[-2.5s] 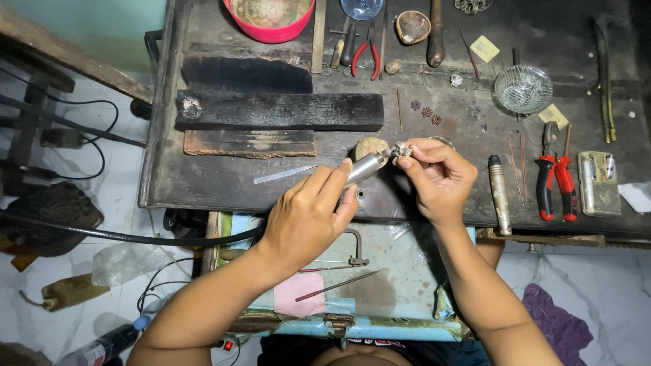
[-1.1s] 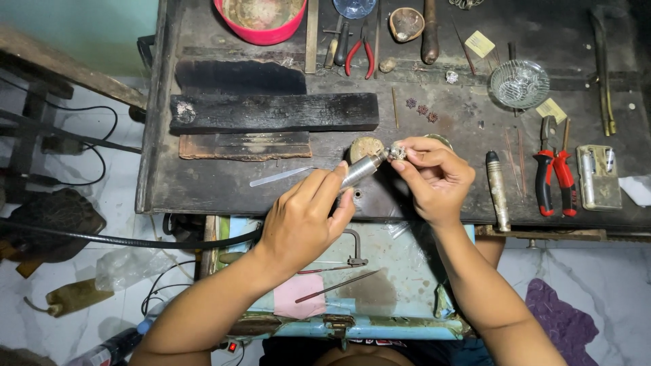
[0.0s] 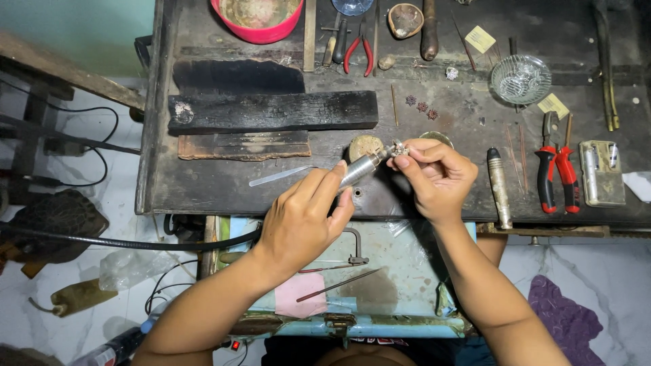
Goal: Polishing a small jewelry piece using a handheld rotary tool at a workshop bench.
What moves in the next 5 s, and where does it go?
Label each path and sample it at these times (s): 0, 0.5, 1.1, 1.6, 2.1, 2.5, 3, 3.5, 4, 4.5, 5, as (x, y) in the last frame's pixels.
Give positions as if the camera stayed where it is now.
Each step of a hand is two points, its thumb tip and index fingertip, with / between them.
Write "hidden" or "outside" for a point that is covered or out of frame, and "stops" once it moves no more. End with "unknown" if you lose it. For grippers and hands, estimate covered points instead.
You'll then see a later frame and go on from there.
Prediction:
small ornate silver ring: (399, 149) (403, 145) (402, 150) (404, 151) (410, 145) (411, 142) (408, 148) (401, 153) stops
left hand: (346, 187)/(346, 167) (343, 188)/(343, 167) (348, 190)/(349, 172) (345, 189)/(346, 171) (340, 185)/(341, 168) (349, 193)/(349, 174) (353, 193)/(352, 177) stops
right hand: (399, 156)/(413, 163) (404, 151)/(417, 154) (403, 154)/(417, 158) (406, 154)/(419, 159) (407, 153)/(418, 139) (415, 146)/(423, 130) (411, 151)/(424, 143) (405, 156)/(416, 154) stops

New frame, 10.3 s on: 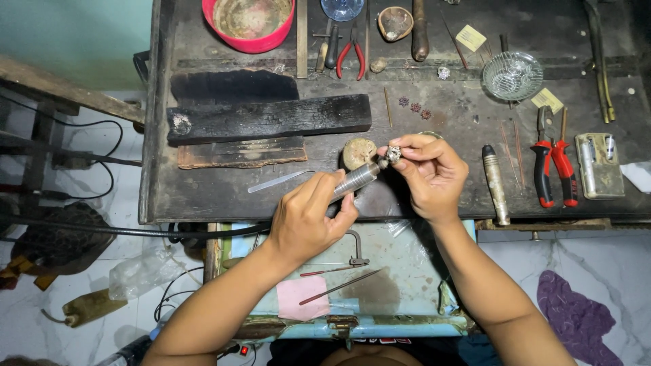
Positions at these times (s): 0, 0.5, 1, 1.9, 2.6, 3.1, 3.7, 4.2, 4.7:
silver rotary tool handpiece: (348, 183) (349, 181) (336, 174) (347, 183) (349, 184) (349, 184) (346, 182) (349, 183) (337, 177)
left hand: (350, 191)/(346, 180) (349, 190)/(344, 180) (336, 183)/(331, 174) (349, 191)/(343, 179) (350, 192)/(346, 180) (351, 193)/(347, 182) (350, 191)/(344, 181) (350, 190)/(346, 184) (337, 188)/(331, 179)
right hand: (395, 158)/(408, 157) (397, 156)/(409, 154) (400, 153)/(412, 137) (405, 154)/(421, 154) (395, 158)/(406, 162) (393, 159)/(404, 161) (393, 159)/(403, 161) (393, 158)/(404, 160) (402, 151)/(416, 148)

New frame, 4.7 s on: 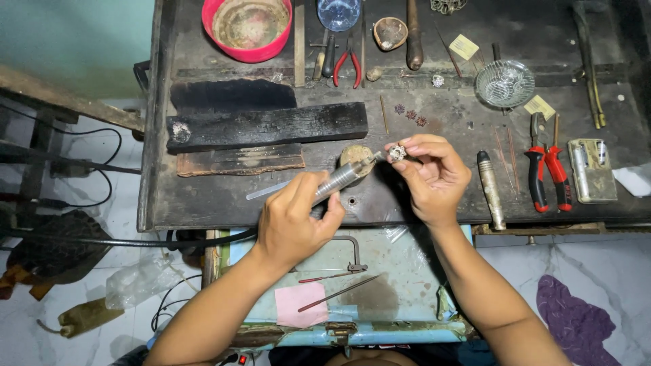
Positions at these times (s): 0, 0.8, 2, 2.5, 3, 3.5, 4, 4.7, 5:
silver rotary tool handpiece: (335, 181) (337, 185) (310, 160) (310, 164) (305, 163) (302, 158) (302, 158) (304, 156) (308, 159)
small ornate silver ring: (397, 153) (386, 159) hidden hidden hidden (364, 117) (397, 130) hidden hidden
left hand: (335, 192)/(328, 184) (342, 192)/(333, 182) (317, 168)/(304, 153) (319, 170)/(305, 161) (315, 171)/(301, 164) (309, 164)/(296, 154) (309, 163)/(297, 152) (307, 167)/(294, 152) (311, 170)/(297, 156)
right hand: (398, 155)/(412, 152) (393, 164)/(402, 160) (252, 253)/(220, 210) unknown

